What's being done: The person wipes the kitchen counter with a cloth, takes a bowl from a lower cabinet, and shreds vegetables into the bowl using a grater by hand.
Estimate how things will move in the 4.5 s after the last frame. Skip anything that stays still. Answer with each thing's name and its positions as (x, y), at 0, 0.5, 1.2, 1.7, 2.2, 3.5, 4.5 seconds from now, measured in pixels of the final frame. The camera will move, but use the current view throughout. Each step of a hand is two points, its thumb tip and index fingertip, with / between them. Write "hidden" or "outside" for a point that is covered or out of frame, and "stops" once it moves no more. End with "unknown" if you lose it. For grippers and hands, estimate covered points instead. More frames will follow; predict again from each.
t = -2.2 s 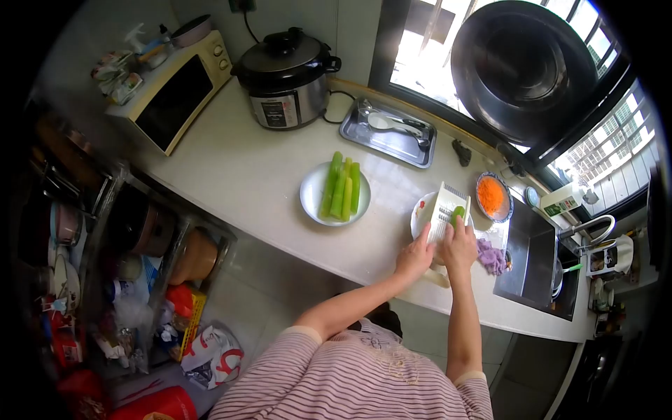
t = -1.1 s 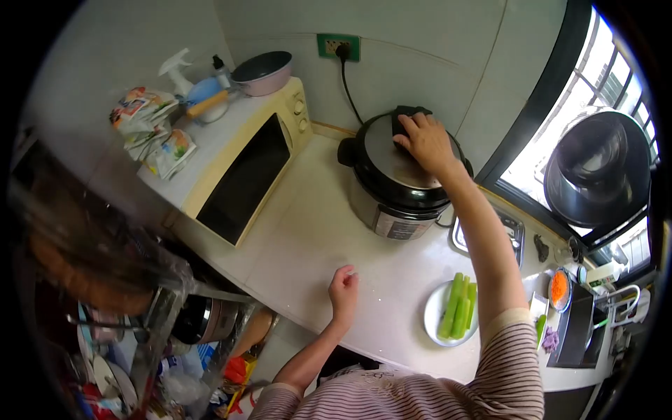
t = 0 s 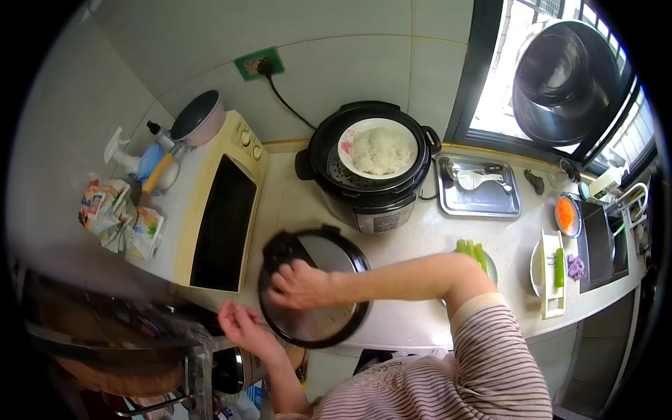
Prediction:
black and steel pressure cooker lid: (315, 287) (346, 293) (299, 224) (359, 141) (366, 145) (392, 148) (392, 148)
left hand: (237, 306)/(231, 299) (282, 277)/(277, 270) (238, 299)/(234, 293) (272, 294)/(270, 289) (303, 191)/(301, 187) (537, 293)/(532, 276) (549, 296)/(541, 285)
right hand: (289, 296)/(279, 287) (324, 301)/(317, 290) (283, 231)/(256, 209) (344, 121)/(337, 107) (350, 126)/(355, 111) (559, 273)/(565, 259) (560, 267)/(561, 255)

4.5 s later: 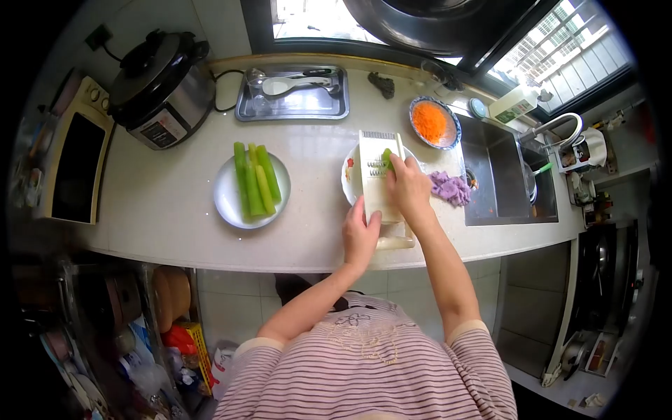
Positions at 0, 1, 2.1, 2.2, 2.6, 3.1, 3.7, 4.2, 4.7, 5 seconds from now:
peeled green vegetable stalk: (388, 161) (383, 155) (382, 156) (384, 178) (384, 187) (383, 173) (396, 193) (414, 183) (406, 196) (398, 184)
left hand: (377, 213)/(362, 197) (377, 214)/(363, 199) (376, 213)/(362, 197) (377, 213)/(363, 196) (377, 212)/(364, 195) (376, 215)/(363, 198) (384, 194)/(373, 182) (358, 173)/(357, 168) (385, 221)/(366, 195) (384, 219)/(366, 195)
right hand: (392, 173)/(392, 157) (386, 167)/(387, 159) (386, 166)/(388, 163) (388, 189)/(391, 186) (389, 189)/(390, 183) (387, 183)/(389, 179) (404, 191)/(397, 182) (412, 193)/(415, 182) (405, 206)/(410, 195) (400, 191)/(404, 185)

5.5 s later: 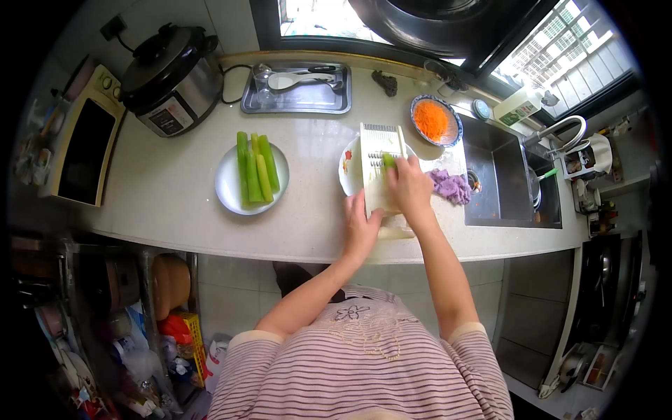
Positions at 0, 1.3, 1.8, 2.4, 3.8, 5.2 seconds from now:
peeled green vegetable stalk: (388, 163) (380, 146) (386, 149) (383, 179) (383, 150) (395, 175)
left hand: (379, 210)/(363, 189) (375, 210)/(361, 187) (373, 196)/(358, 175) stops
right hand: (392, 169)/(398, 169) (381, 151)/(389, 148) (388, 159)/(392, 145) (386, 182)/(391, 172) (384, 156)/(391, 154) (399, 185)/(406, 175)

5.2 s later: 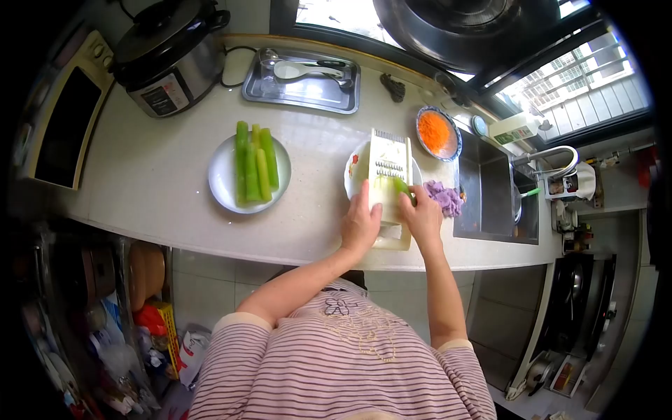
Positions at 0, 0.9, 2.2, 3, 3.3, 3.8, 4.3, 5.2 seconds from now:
peeled green vegetable stalk: (401, 187) (397, 163) (392, 173) hidden hidden hidden hidden hidden
right hand: (405, 198)/(411, 188) (395, 172)/(400, 163) (396, 179)/(397, 171) (392, 180)/(398, 174) (392, 166)/(397, 160) (391, 166)/(393, 164) (393, 187)/(396, 186) (399, 185)/(402, 185)

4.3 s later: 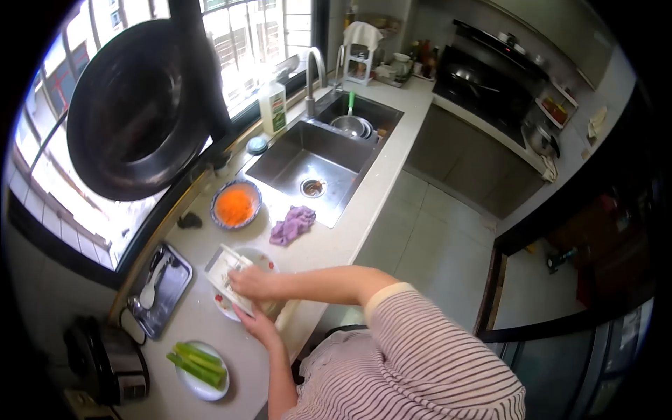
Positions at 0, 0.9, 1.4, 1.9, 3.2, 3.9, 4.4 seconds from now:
right hand: (242, 289)/(243, 285) (241, 284)/(244, 280) (249, 291)/(252, 288) (250, 293)/(251, 290) (225, 279)/(225, 274) stops

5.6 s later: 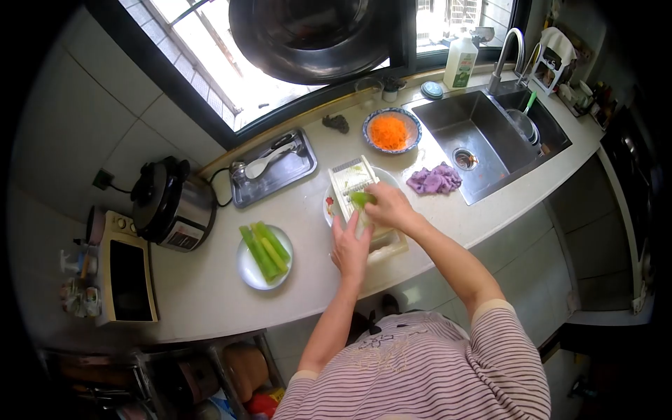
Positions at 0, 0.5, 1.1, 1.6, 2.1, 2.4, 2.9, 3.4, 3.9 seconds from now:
left hand: (370, 227)/(355, 213) (351, 213)/(351, 213) (349, 208)/(334, 198) stops
right hand: (368, 203)/(365, 189) (368, 216)/(363, 204) (368, 210)/(367, 200) (357, 210)/(357, 197) (358, 208)/(359, 201) (365, 211)/(364, 205) (348, 186)/(351, 181) (359, 203)/(361, 199) (363, 206)/(365, 202)

